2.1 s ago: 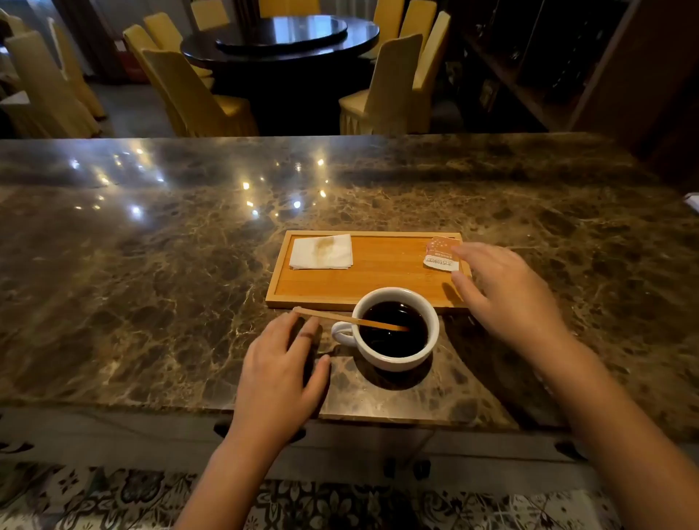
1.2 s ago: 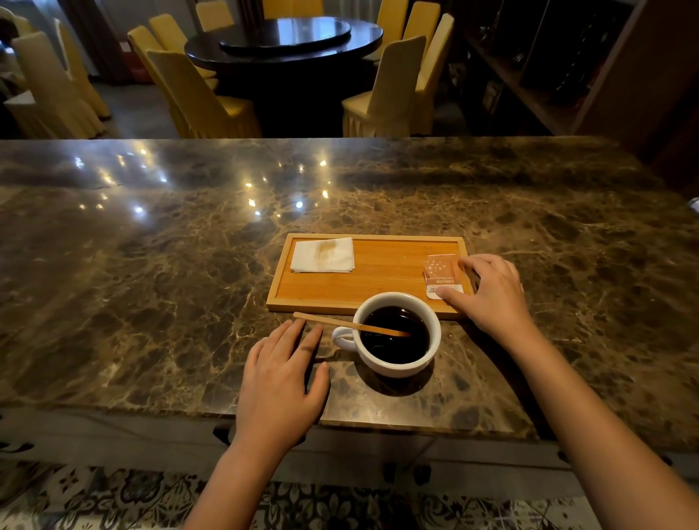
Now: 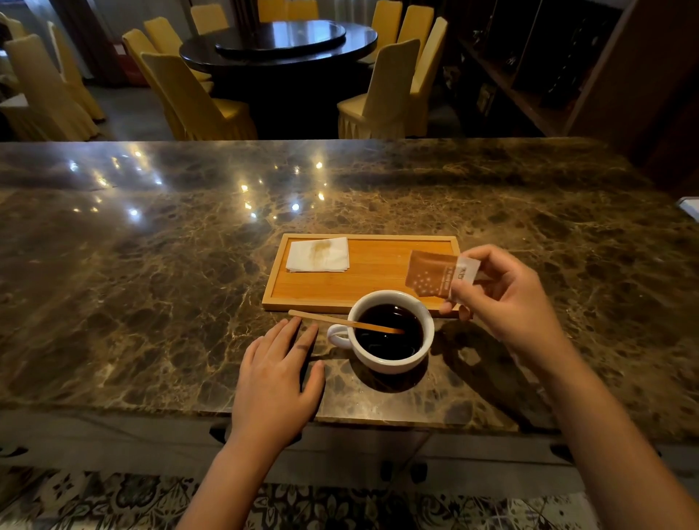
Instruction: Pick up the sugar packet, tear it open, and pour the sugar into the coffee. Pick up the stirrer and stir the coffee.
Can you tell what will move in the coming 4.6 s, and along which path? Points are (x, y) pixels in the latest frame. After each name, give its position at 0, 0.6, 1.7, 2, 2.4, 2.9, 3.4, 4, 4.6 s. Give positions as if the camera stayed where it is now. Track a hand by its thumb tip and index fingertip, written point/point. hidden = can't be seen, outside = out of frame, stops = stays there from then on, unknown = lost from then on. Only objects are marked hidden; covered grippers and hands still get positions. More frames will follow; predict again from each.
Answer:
orange and white sugar packet: (440, 274) (412, 279) (439, 275) (455, 260) (446, 261) (435, 261) (427, 260) (435, 257) (435, 257)
wooden stirrer: (346, 322) (346, 322) (346, 322) (346, 322) (346, 322) (346, 322) (346, 322) (384, 303) (421, 285)
left hand: (321, 360)/(313, 322) (320, 360)/(314, 321) (320, 361)/(313, 322) (320, 360)/(313, 323) (321, 360)/(313, 322) (321, 359)/(314, 322) (322, 360)/(315, 320) (333, 342)/(342, 338) (338, 328)/(349, 333)
right hand: (448, 281)/(448, 267) (426, 279)/(421, 268) (448, 267)/(451, 262) (464, 259)/(474, 240) (450, 258)/(444, 247) (434, 275)/(424, 258) (426, 258)/(420, 245) (292, 317)/(287, 303) (428, 265)/(422, 262)

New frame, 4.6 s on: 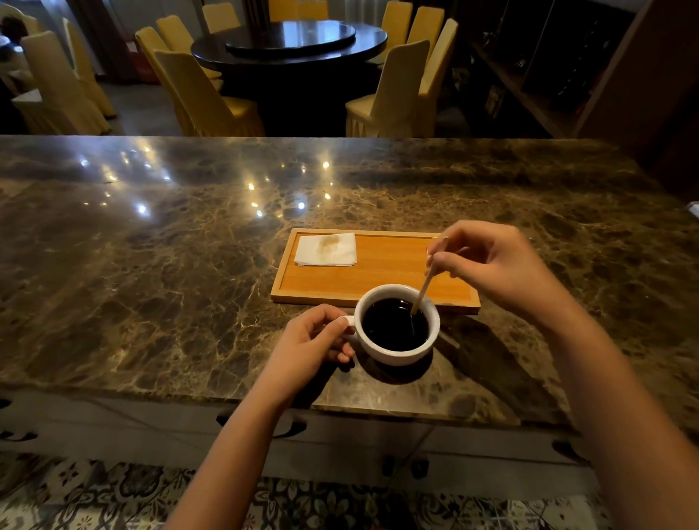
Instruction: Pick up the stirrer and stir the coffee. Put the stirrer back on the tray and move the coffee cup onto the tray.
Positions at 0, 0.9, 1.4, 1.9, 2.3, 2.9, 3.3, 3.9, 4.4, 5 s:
wooden stirrer: (428, 280) (447, 320) (432, 310) (417, 311) (436, 321) (435, 319) (416, 305) (468, 266) (403, 209) (351, 248)
right hand: (436, 259)/(430, 256) (461, 306)/(446, 310) (448, 309)/(432, 302) (434, 302)/(418, 302) (448, 315)/(432, 315) (447, 316)/(431, 313) (433, 295)/(417, 295) (499, 235)/(487, 228) (418, 186)/(411, 175) (323, 256)/(317, 252)

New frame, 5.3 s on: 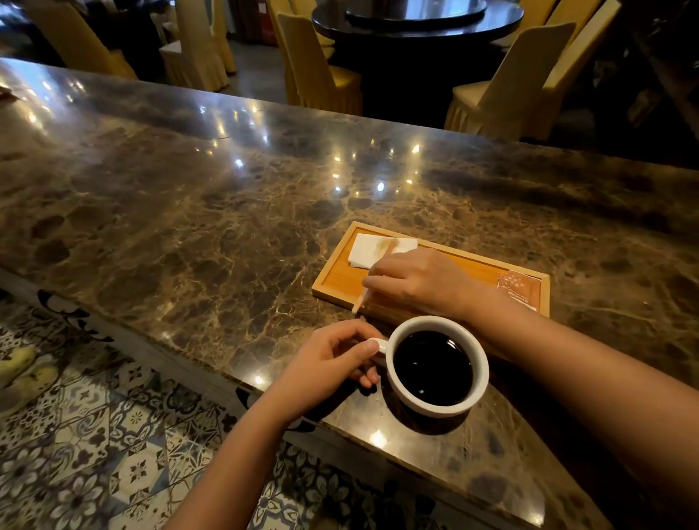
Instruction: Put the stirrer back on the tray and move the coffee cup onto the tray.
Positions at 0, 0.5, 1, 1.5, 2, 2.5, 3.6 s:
white coffee cup: (436, 367) (436, 367) (436, 367) (438, 367) (466, 295) (469, 257) (469, 259)
left hand: (375, 344)/(387, 345) (377, 345)/(388, 352) (388, 343)/(388, 362) (389, 334)/(385, 359) (408, 260)/(410, 290) (423, 237)/(427, 251) (408, 237)/(408, 227)
right hand: (366, 285)/(367, 278) (462, 301)/(465, 279) (500, 419)/(558, 372) (501, 419)/(558, 372) (508, 423)/(557, 372) (503, 409)/(548, 387) (501, 411)/(553, 380)

